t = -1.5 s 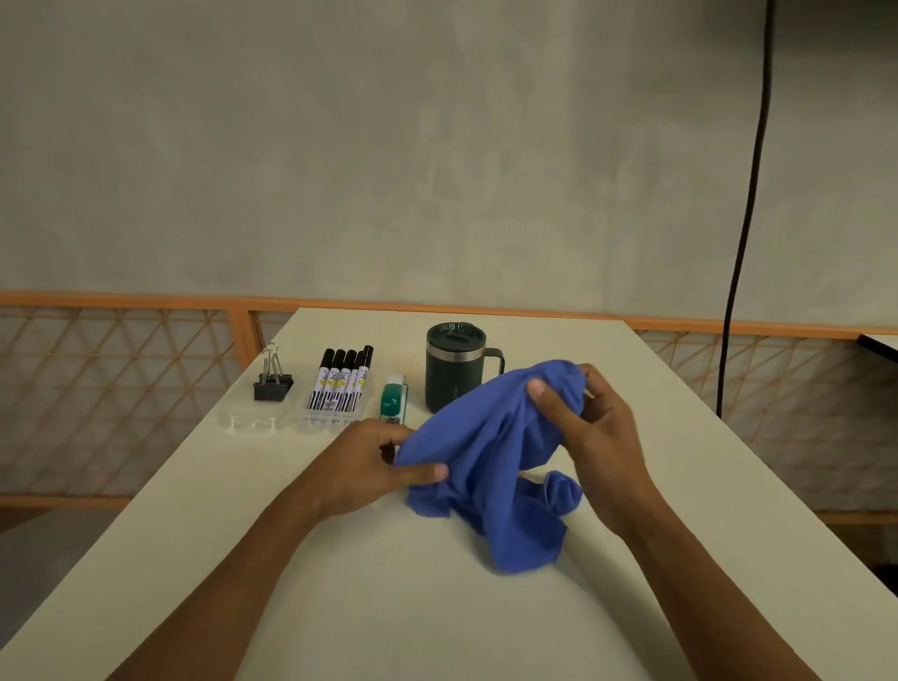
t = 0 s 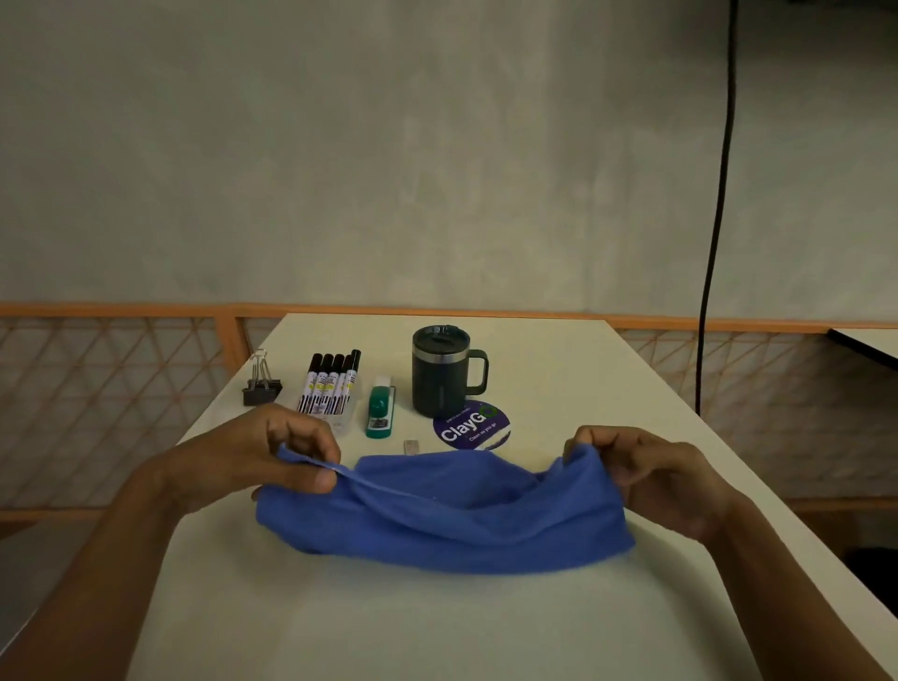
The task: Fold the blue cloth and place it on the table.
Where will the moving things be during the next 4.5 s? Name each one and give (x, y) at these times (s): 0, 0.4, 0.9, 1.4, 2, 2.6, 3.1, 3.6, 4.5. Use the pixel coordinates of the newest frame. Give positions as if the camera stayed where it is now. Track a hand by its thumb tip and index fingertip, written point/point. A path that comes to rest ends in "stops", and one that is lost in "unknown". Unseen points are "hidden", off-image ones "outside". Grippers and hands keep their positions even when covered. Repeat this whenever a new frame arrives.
blue cloth: (452, 514) (475, 502) (473, 510) (469, 500) (468, 499) (466, 498) (458, 501) stops
left hand: (340, 476)/(332, 476) (360, 430)/(374, 442) (400, 468)/(394, 447) (372, 434)/(365, 416) (361, 433)/(358, 426) (361, 441)/(359, 426) (356, 426)/(354, 412) stops
right hand: (606, 481)/(585, 472) (581, 454)/(586, 438) (552, 472)/(550, 440) (556, 455)/(575, 457) (547, 454)/(560, 450) (573, 429)/(574, 438) (542, 468)/(553, 455) (575, 452)/(576, 457) (562, 489)/(566, 488)

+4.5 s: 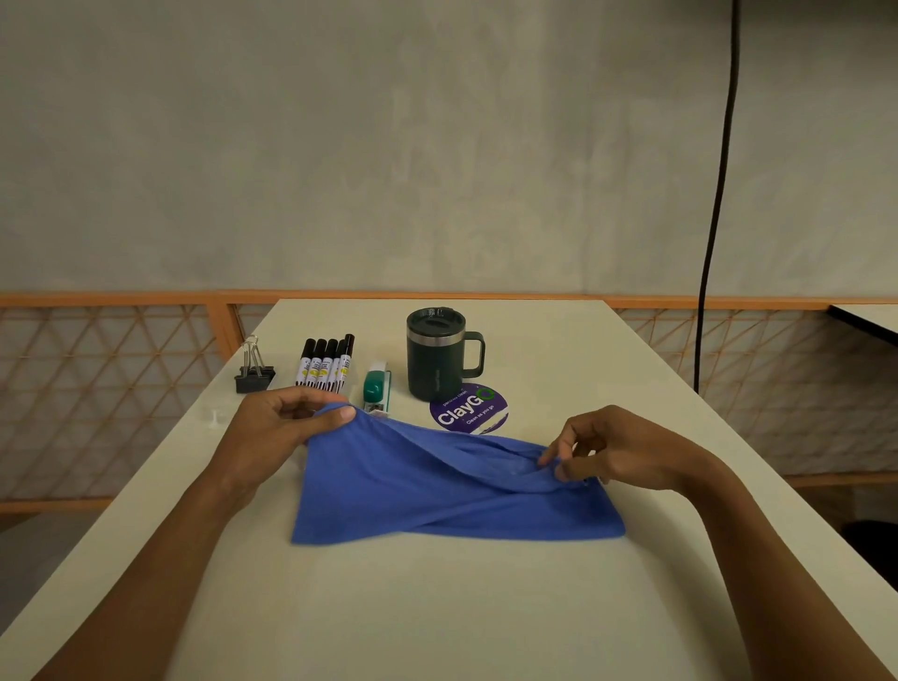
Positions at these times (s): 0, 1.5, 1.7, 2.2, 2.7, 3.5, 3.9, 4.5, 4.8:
blue cloth: (449, 483) (458, 415) (467, 415) (456, 489) (465, 473) (436, 514) (491, 481) (512, 482) (519, 482)
left hand: (348, 412)/(347, 399) (329, 369)/(315, 366) (321, 399)/(329, 381) (339, 456)/(338, 446) (322, 461)/(341, 454) (329, 448)/(336, 436) (469, 405)/(472, 394) (496, 408)/(498, 400) (517, 490)/(493, 484)
right hand: (561, 469)/(565, 469) (605, 355)/(604, 339) (623, 333)/(625, 318) (530, 403)/(538, 395) (357, 599)/(361, 558) (456, 518)/(458, 498) (586, 474)/(582, 467) (611, 473)/(595, 470) (614, 489)/(589, 478)

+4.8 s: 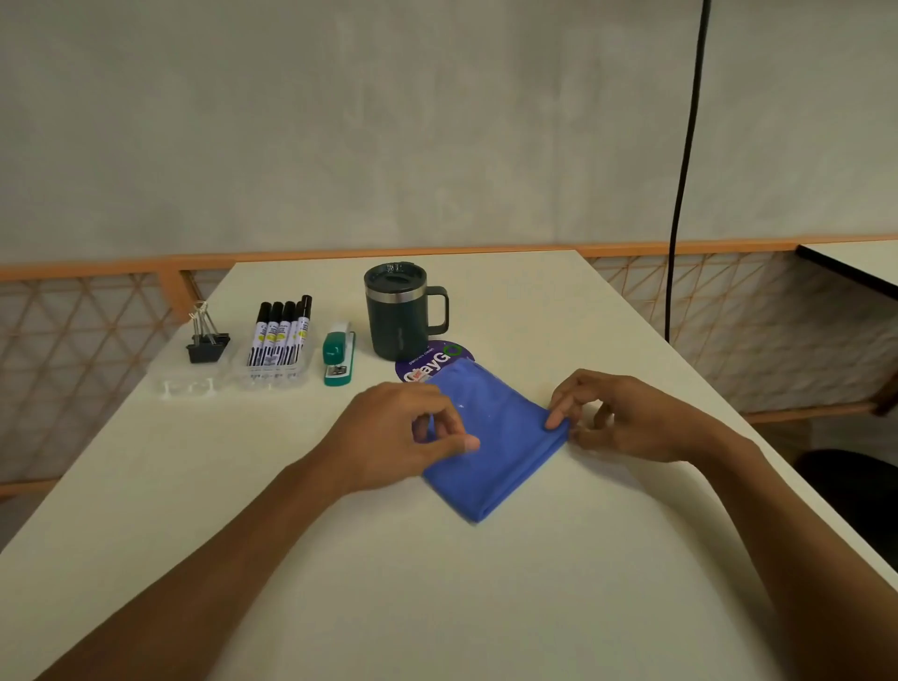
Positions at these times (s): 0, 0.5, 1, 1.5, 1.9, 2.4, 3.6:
blue cloth: (483, 435) (474, 422) (448, 399) (433, 407) (441, 410) (438, 414) (741, 488)
left hand: (477, 443)/(454, 439) (486, 494)/(458, 492) (389, 396)/(383, 405) (364, 388)/(354, 400) (354, 386)/(343, 404) (355, 391)/(344, 407) (512, 463)/(500, 470)
right hand: (577, 436)/(551, 427) (571, 417)/(554, 413) (489, 341)/(481, 334) (470, 387)/(458, 384) (469, 407)/(460, 399) (447, 419)/(410, 399) (734, 502)/(738, 454)

